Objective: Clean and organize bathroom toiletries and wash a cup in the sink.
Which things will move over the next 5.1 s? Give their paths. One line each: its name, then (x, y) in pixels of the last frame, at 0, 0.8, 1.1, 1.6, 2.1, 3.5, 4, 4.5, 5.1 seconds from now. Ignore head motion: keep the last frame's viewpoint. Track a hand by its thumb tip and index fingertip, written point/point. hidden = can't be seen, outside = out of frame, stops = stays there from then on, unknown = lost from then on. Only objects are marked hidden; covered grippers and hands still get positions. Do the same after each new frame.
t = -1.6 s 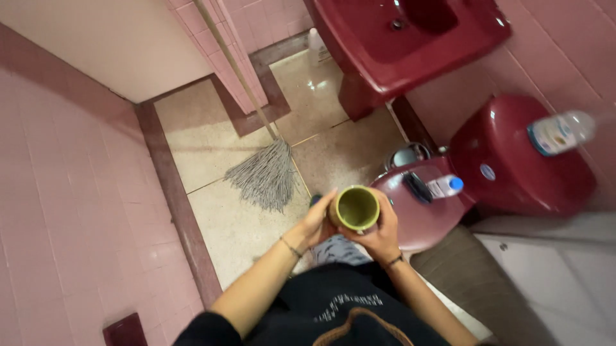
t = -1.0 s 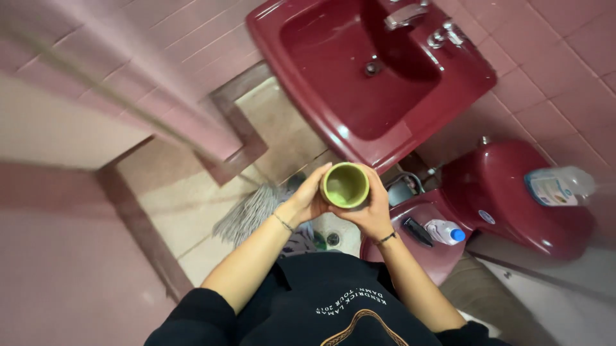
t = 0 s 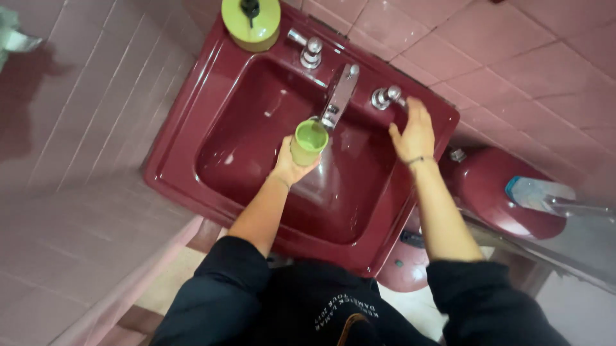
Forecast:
lime green cup: (309, 142) (307, 137) (310, 140) (317, 132) (330, 131) (314, 138) (304, 130) (308, 138) (306, 129)
left hand: (293, 135)/(307, 136) (293, 127)/(307, 131) (297, 124)/(305, 128) (311, 120)/(309, 114) (312, 115)/(317, 110) (303, 111)/(313, 114) (296, 118)/(307, 125) (294, 127)/(303, 127) (287, 117)/(305, 124)
right hand: (391, 130)/(411, 100) (325, 134)/(334, 133) (311, 127)/(309, 127) (327, 122)/(318, 126) (344, 117)/(328, 116) (333, 126)/(317, 128) (304, 145)/(303, 134) (296, 143)/(298, 141) (303, 146)/(305, 138)

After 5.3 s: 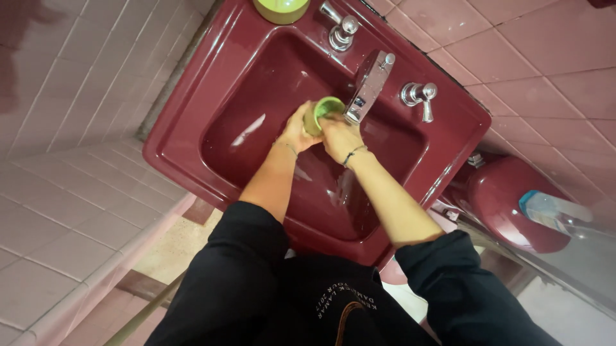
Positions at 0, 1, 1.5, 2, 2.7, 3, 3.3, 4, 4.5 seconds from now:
lime green cup: (323, 115) (316, 123) (317, 124) (328, 112) (332, 112) (335, 114) (338, 113) (334, 121) (341, 136)
chrome faucet handle: (422, 95) (422, 95) (422, 95) (422, 95) (422, 95) (422, 95) (422, 95) (423, 91) (453, 114)
left hand: (306, 100)/(322, 108) (299, 108)/(308, 105) (310, 104)/(318, 111) (321, 99)/(319, 95) (324, 92)/(331, 101) (327, 115)/(324, 93) (332, 127)/(327, 93) (319, 103)/(321, 100) (325, 129)/(324, 115)
right hand: (327, 136)/(320, 125) (314, 138)/(307, 126) (316, 149)/(318, 139) (335, 104)/(334, 111) (352, 116)/(344, 114) (357, 116)/(348, 114) (360, 114)/(351, 114) (418, 106)/(421, 102) (369, 143)/(368, 137)

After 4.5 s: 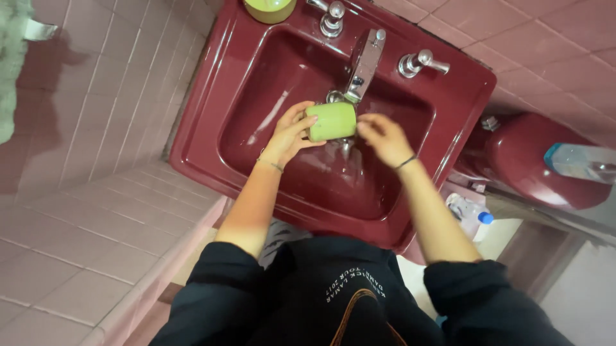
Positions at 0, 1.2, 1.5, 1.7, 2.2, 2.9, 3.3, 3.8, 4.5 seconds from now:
lime green cup: (331, 122) (382, 166) (378, 171) (381, 173) (364, 168) (346, 186) (412, 215) (474, 270) (468, 279)
black scrub brush with blue bristles: hidden (464, 224) (464, 224) (464, 224) (464, 224) (464, 224) (464, 224) (450, 225) (501, 299)
left hand: (313, 117)/(313, 103) (343, 167)/(351, 135) (322, 167)/(315, 162) (336, 155)/(331, 145) (321, 161)/(318, 149) (362, 172)/(360, 176) (422, 189)/(437, 208) (473, 250)/(488, 257) (460, 262)/(479, 266)
right hand: (362, 124)/(360, 118) (394, 179)/(391, 160) (374, 178)/(379, 173) (387, 181)/(386, 170) (383, 169)/(369, 159) (365, 181)/(358, 171) (459, 229)/(456, 221) (455, 220)/(450, 228) (497, 296)/(507, 290)

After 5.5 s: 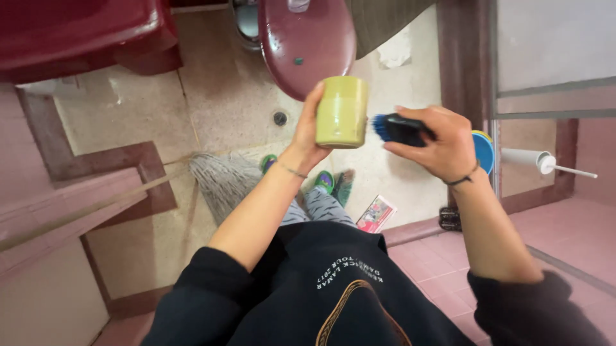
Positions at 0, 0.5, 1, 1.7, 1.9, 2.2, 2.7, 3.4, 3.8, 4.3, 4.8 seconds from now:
lime green cup: (342, 112) (361, 117) (366, 112) (375, 114) (375, 116) (372, 119) (368, 105) (366, 113) (368, 107) (366, 108) (365, 102)
black scrub brush with blue bristles: (401, 130) (402, 152) (388, 150) (411, 141) (411, 142) (428, 152) (411, 133) (401, 150) (428, 141) (400, 132) (393, 144)
left hand: (320, 83)/(350, 85) (353, 115)/(362, 87) (366, 126)/(358, 87) (362, 125)/(364, 84) (362, 125)/(366, 85) (355, 115)/(373, 84) (355, 107)/(372, 87) (353, 102)/(373, 85) (352, 86)/(362, 81) (352, 89)/(354, 91) (353, 81)/(356, 86)
right hand: (383, 146)/(394, 114) (413, 134)/(414, 122) (394, 139)/(419, 112) (401, 143)/(430, 107) (403, 144)/(428, 107) (420, 157)/(448, 113) (399, 160)/(419, 121) (409, 152)/(432, 115) (415, 147)/(441, 115) (401, 147)/(426, 113) (393, 154)/(406, 125)

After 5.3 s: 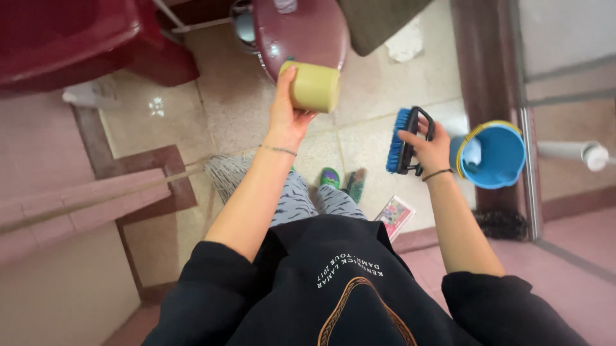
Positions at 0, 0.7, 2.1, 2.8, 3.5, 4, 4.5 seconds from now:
lime green cup: (311, 87) (109, 106) outside outside outside outside outside
black scrub brush with blue bristles: (408, 140) (296, 82) hidden outside stops
left hand: (289, 72)/(301, 73) (90, 103)/(77, 91) outside outside outside outside outside
right hand: (398, 136)/(413, 118) (311, 101)/(329, 86) outside outside outside outside outside

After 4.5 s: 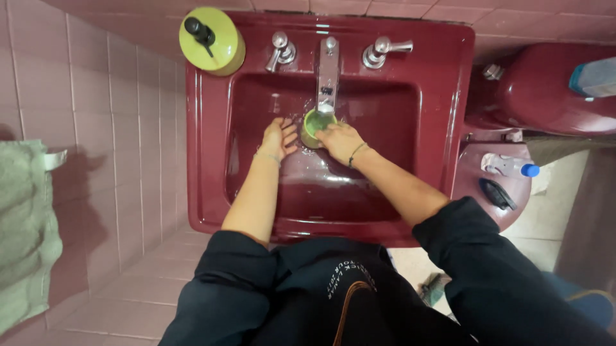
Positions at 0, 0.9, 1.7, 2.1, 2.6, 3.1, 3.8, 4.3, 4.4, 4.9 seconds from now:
lime green cup: (318, 129) (327, 132) (366, 145) (339, 156) (323, 142) (324, 153) (410, 100) (428, 63) (429, 60) (433, 54)
left hand: (281, 120)/(292, 122) (255, 52)/(271, 63) (278, 127)/(282, 130) (326, 140)/(340, 150) (323, 141)/(313, 125) (337, 161)/(300, 130) (326, 164)/(317, 133) (296, 170)/(292, 147) (297, 169)/(294, 146) (298, 159)/(295, 142)
right hand: (320, 143)/(321, 138) (324, 140)/(329, 133) (369, 135)/(355, 140) (355, 130)/(345, 137) (384, 128)/(374, 118) (321, 188)/(322, 150) (398, 112)/(430, 84) (416, 72)/(450, 47) (416, 69)/(451, 44) (419, 72)/(474, 44)

